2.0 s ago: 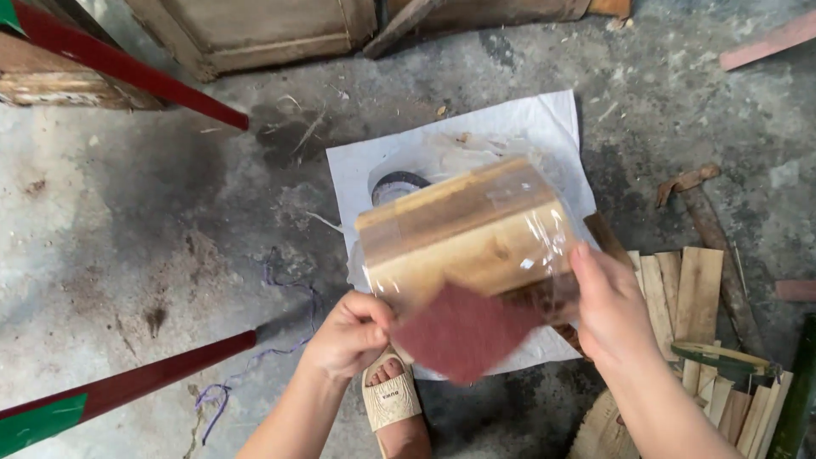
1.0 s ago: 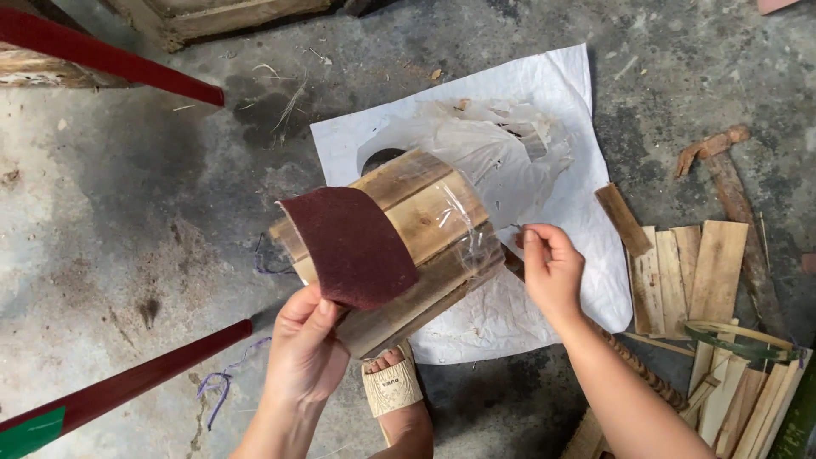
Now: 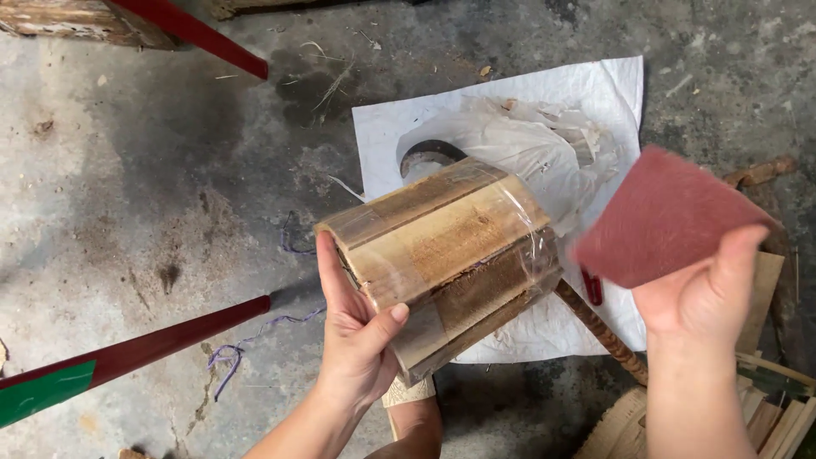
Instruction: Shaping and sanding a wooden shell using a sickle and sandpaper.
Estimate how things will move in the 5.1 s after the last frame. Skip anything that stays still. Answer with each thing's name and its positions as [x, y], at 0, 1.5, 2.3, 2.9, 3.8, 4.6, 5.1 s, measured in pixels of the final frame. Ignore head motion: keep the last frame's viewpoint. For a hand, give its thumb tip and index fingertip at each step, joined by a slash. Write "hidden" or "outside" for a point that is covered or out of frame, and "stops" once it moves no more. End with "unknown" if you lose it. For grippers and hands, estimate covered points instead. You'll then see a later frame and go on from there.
taped wooden slat shell: [440, 265] [448, 239] [451, 247] [448, 246] [662, 329] [702, 348] [576, 236]
red sandpaper sheet: [669, 219] [477, 287] [535, 226] [499, 273] [812, 246] outside [707, 224]
left hand: [403, 308]/[321, 233] [436, 348]/[432, 331] [447, 346]/[431, 352] [443, 359]/[450, 328] [686, 369]/[699, 288] [737, 343]/[730, 267] [575, 285]/[555, 248]
right hand: [747, 236]/[705, 194] [479, 329]/[466, 303] [503, 319]/[491, 283] [496, 337]/[489, 303] [720, 331]/[739, 252] [739, 338]/[790, 270] [687, 303]/[675, 248]

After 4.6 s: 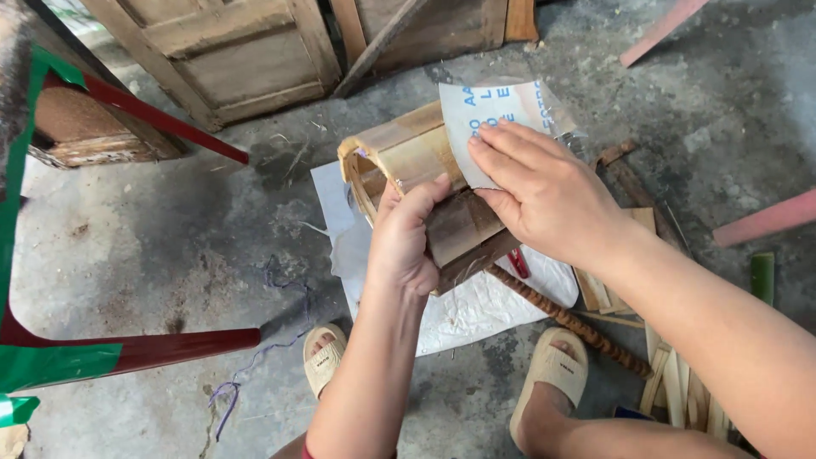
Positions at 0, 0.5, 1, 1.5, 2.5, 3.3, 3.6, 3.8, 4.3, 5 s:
taped wooden slat shell: [446, 191] [426, 185] [420, 189] [420, 174] [421, 178] [416, 178] [416, 170] [410, 172] [416, 167] [421, 171]
red sandpaper sheet: [495, 134] [464, 147] [469, 147] [436, 189] [429, 187] [456, 195] [417, 169] [457, 253] [428, 176] [425, 185]
left hand: [449, 178]/[444, 148] [431, 213]/[418, 197] [417, 219]/[404, 206] [393, 211]/[398, 196] [385, 216]/[396, 206] [374, 198]/[383, 190] [383, 183]/[395, 181] [376, 184]/[385, 182] [390, 182]/[400, 177] [399, 188]/[408, 185]
right hand: [480, 192]/[470, 144] [471, 192]/[456, 165] [476, 180]/[468, 153] [442, 213]/[424, 192] [429, 216]/[418, 183] [467, 235]/[451, 203] [430, 202]/[402, 185] [482, 266]/[457, 250] [447, 210]/[413, 190] [440, 193]/[419, 182]

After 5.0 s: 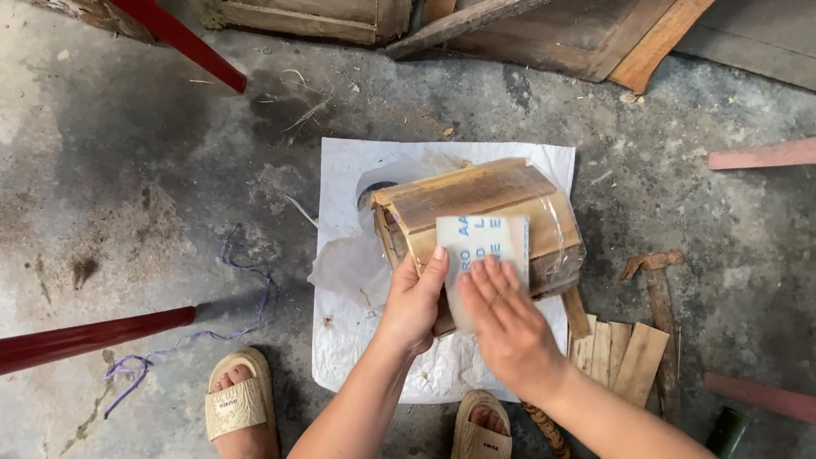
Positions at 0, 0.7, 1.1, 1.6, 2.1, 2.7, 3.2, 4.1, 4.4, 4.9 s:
red sandpaper sheet: [482, 265] [497, 263] [532, 227] [532, 224] [517, 235] [472, 273] [519, 243] [503, 251] [528, 232] [528, 233]
left hand: [443, 246]/[454, 242] [443, 250]/[454, 245] [440, 253]/[455, 242] [438, 250]/[449, 246] [425, 249]/[435, 237] [430, 264]/[439, 239] [421, 249]/[442, 256] [425, 243]/[448, 254] [428, 251]/[446, 243] [423, 250]/[447, 245]
right hand: [496, 283]/[477, 260] [495, 285]/[490, 260] [509, 275]/[497, 252] [511, 270]/[500, 245] [495, 279]/[493, 256] [474, 312]/[467, 270] [506, 291]/[484, 260] [498, 290]/[475, 268] [508, 277]/[494, 249] [500, 279]/[485, 251]

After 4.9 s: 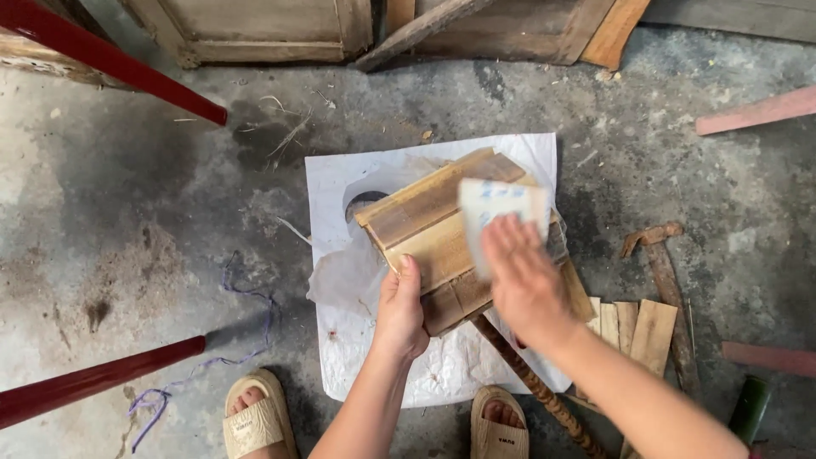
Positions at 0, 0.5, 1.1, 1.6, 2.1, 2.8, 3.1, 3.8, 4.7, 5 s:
taped wooden slat shell: [456, 238] [459, 234] [451, 235] [453, 236] [455, 242] [468, 255] [460, 255] stops
red sandpaper sheet: [502, 226] [474, 262] [553, 244] [525, 240] [547, 216] [489, 248] [507, 248] [485, 276] [512, 246] [492, 268]
left hand: [405, 255]/[430, 247] [392, 243]/[419, 236] [343, 244]/[411, 235] [384, 283]/[404, 236] [413, 287]/[417, 261] [416, 261]/[427, 253] [416, 270]/[430, 249] [412, 272]/[430, 273] [409, 274]/[422, 261] [402, 269]/[423, 264]
right hand: [482, 274]/[462, 249] [515, 309]/[502, 281] [586, 231]/[578, 229] [552, 222]/[543, 221] [588, 202]/[551, 192] [485, 310]/[474, 287] [500, 289]/[480, 266] [482, 301]/[482, 283] [479, 291]/[493, 273] [473, 322]/[472, 298]

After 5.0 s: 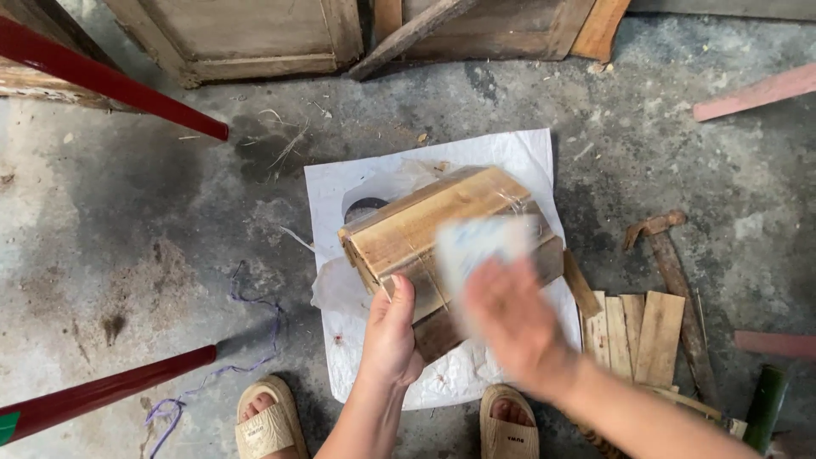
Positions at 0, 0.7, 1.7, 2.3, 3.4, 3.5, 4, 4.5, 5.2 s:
taped wooden slat shell: [449, 255] [451, 257] [449, 244] [457, 258] [456, 266] [458, 266] [449, 263] [373, 209] [230, 168]
red sandpaper sheet: [485, 265] [499, 247] [461, 320] [685, 237] [677, 245] [675, 247] [666, 250] [671, 249] [618, 235]
left hand: [397, 271]/[420, 265] [404, 277]/[429, 271] [392, 267]/[425, 256] [357, 268]/[394, 245] [363, 280]/[390, 253] [365, 280]/[393, 255] [369, 284]/[390, 261] [416, 309]/[397, 330] [377, 298]/[348, 277]
right hand: [470, 320]/[465, 296] [466, 293]/[471, 270] [473, 341]/[454, 327] [748, 264]/[736, 221] [742, 266]/[725, 225] [739, 267]/[722, 224] [726, 267]/[711, 227] [733, 265]/[716, 227] [652, 242]/[659, 228]

